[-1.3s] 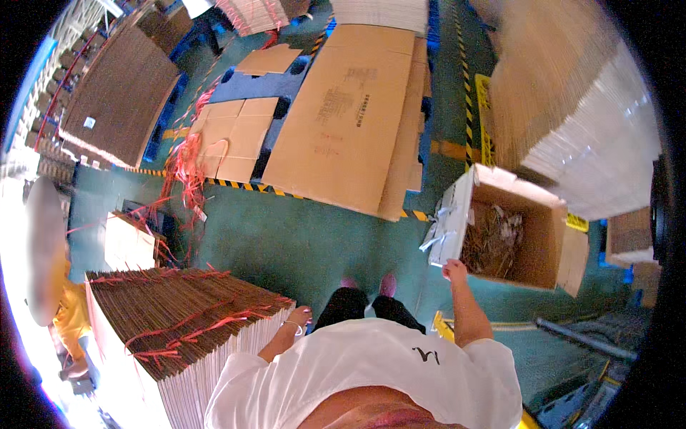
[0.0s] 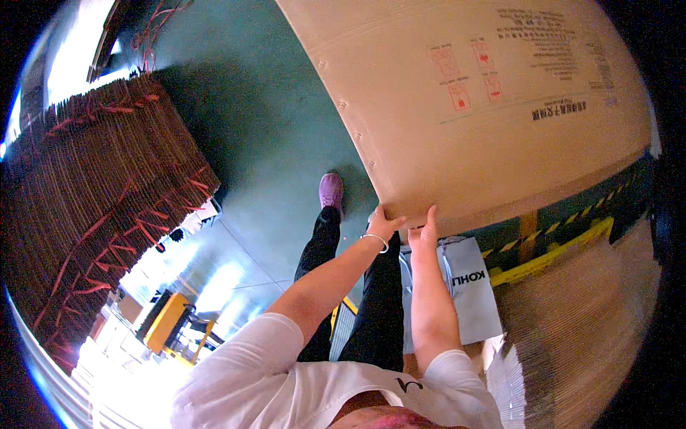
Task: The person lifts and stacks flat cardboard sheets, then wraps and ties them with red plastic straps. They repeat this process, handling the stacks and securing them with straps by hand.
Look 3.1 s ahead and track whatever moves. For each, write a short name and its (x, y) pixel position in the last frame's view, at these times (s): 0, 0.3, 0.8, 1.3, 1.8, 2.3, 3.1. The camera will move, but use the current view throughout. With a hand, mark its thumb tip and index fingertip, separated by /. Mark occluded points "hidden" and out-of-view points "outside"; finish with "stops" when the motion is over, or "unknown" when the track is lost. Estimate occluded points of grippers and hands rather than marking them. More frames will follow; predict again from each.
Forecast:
large flat brown printed cardboard sheet: (493, 86) (480, 86) (481, 97) (486, 81) (484, 44) (483, 67) (485, 113)
left hand: (403, 218)/(388, 205) (406, 223)/(390, 210) (404, 227)/(388, 208) (403, 214)/(397, 197) (387, 194)/(384, 180) (367, 224)/(367, 207) (255, 234)/(266, 229)
right hand: (434, 207)/(425, 201) (435, 212)/(425, 204) (441, 215)/(430, 203) (448, 223)/(433, 207) (481, 201)/(464, 186) (490, 215)/(481, 201) (496, 225)/(489, 220)

